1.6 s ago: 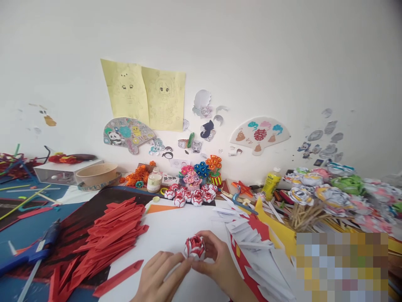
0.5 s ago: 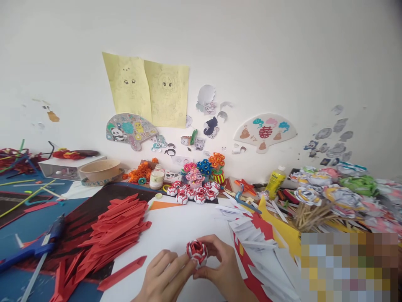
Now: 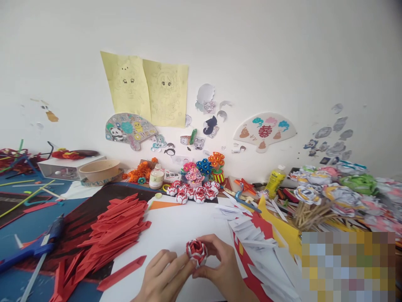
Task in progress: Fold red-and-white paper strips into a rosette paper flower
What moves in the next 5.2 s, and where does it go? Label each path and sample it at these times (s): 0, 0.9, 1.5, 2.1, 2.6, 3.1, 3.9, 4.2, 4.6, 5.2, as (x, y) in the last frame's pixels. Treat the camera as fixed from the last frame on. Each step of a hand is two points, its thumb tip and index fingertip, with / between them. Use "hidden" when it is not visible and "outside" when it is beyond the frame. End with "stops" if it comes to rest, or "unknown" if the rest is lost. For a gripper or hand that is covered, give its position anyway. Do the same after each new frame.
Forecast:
red-and-white paper rosette flower: (197, 253) (197, 252) (198, 250) (198, 252) (201, 247) (201, 258) stops
left hand: (185, 271)/(194, 263) (187, 262)/(191, 260) (190, 258)/(192, 259) (189, 258)/(189, 261) (192, 260)/(192, 236) (191, 260)/(189, 258) (196, 267)/(197, 267) (194, 265)/(198, 266) (196, 264)/(201, 260) (194, 265)/(199, 260)
right hand: (188, 277)/(196, 243) (190, 279)/(197, 244) (191, 272)/(198, 242) (192, 270)/(198, 245) (192, 266)/(204, 238) (189, 271)/(193, 247) (189, 274)/(199, 251) (193, 269)/(198, 250) (195, 263)/(198, 249) (195, 266)/(197, 248)

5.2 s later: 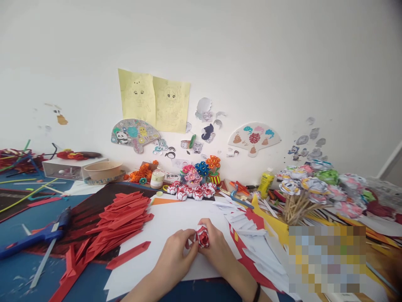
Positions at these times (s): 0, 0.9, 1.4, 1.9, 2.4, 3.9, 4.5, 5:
left hand: (196, 241)/(200, 238) (188, 235)/(194, 236) (187, 235)/(192, 239) (187, 235)/(190, 242) (190, 235)/(196, 230) (194, 238)/(198, 232) (195, 239)/(198, 233) (199, 245)/(202, 244)
right hand: (197, 244)/(199, 229) (193, 244)/(191, 227) (192, 246)/(190, 228) (191, 246)/(190, 228) (192, 239)/(196, 223) (194, 252)/(199, 227) (197, 254)/(201, 226) (202, 260)/(201, 228)

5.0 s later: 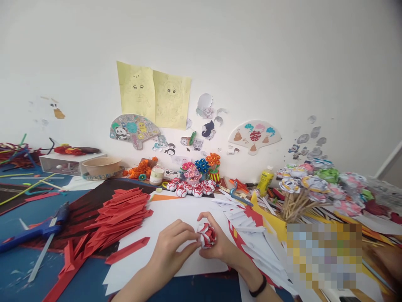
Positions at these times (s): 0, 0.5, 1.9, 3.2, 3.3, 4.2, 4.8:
red-and-white paper rosette flower: (207, 236) (207, 238) (194, 225) (197, 230) (197, 230) (196, 228) (195, 226)
left hand: (199, 241)/(202, 241) (200, 243)/(198, 245) (195, 228)/(195, 216) (202, 234)/(200, 223) (202, 234)/(201, 223) (196, 232)/(197, 218) (197, 230)/(197, 217)
right hand: (202, 256)/(201, 224) (204, 260)/(199, 228) (200, 231)/(203, 224) (211, 231)/(206, 235) (210, 231)/(206, 235) (197, 239)/(194, 218) (198, 237)/(196, 220)

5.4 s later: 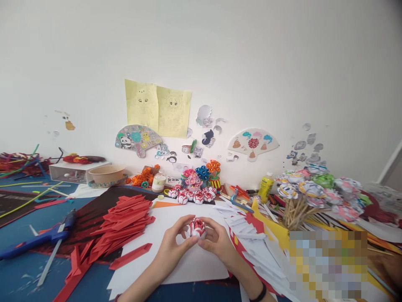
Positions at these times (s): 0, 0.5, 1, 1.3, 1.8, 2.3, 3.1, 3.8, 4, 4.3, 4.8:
left hand: (197, 235)/(196, 217) (199, 241)/(198, 217) (199, 243)/(199, 220) (198, 241)/(198, 221) (196, 240)/(198, 221) (194, 241)/(199, 222) (195, 239)/(196, 218) (194, 237)/(198, 220) (195, 238)/(197, 220) (198, 241)/(198, 224) (198, 242)/(199, 227)
right hand: (198, 242)/(199, 220) (198, 242)/(200, 217) (198, 242)/(198, 220) (198, 242)/(197, 222) (199, 243)/(197, 221) (199, 242)/(196, 221) (201, 244)/(198, 214) (201, 249)/(206, 223) (201, 246)/(207, 220) (199, 249)/(202, 222) (201, 253)/(199, 220)

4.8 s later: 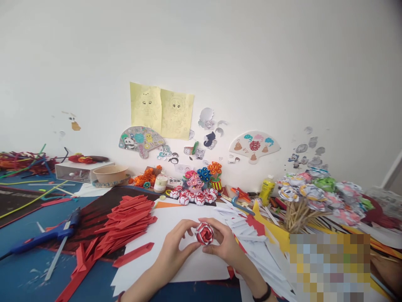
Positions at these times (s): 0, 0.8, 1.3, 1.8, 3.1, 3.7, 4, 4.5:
left hand: (200, 241)/(201, 227) (198, 236)/(198, 229) (197, 241)/(198, 236) (198, 240)/(199, 234) (196, 232)/(193, 238) (194, 231)/(197, 225) (195, 230)/(196, 229) (196, 231)/(197, 223)
right hand: (202, 252)/(201, 220) (202, 248)/(208, 223) (201, 250)/(208, 222) (199, 249)/(205, 227) (199, 242)/(198, 219) (203, 252)/(196, 220) (206, 242)/(202, 217) (202, 237)/(196, 220)

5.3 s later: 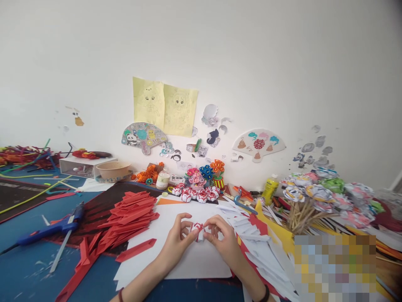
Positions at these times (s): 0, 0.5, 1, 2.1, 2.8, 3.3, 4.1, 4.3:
left hand: (198, 227)/(191, 218) (199, 229)/(193, 221) (203, 232)/(197, 226) (206, 238)/(202, 228) (202, 232)/(200, 219) (199, 229)/(201, 216) (202, 234)/(202, 221) (201, 234)/(202, 222)
right hand: (203, 231)/(205, 229) (202, 231)/(205, 233) (207, 231)/(209, 239) (205, 230)/(207, 232) (204, 238)/(199, 218) (208, 233)/(202, 216) (209, 239)/(201, 222) (207, 240)/(201, 223)

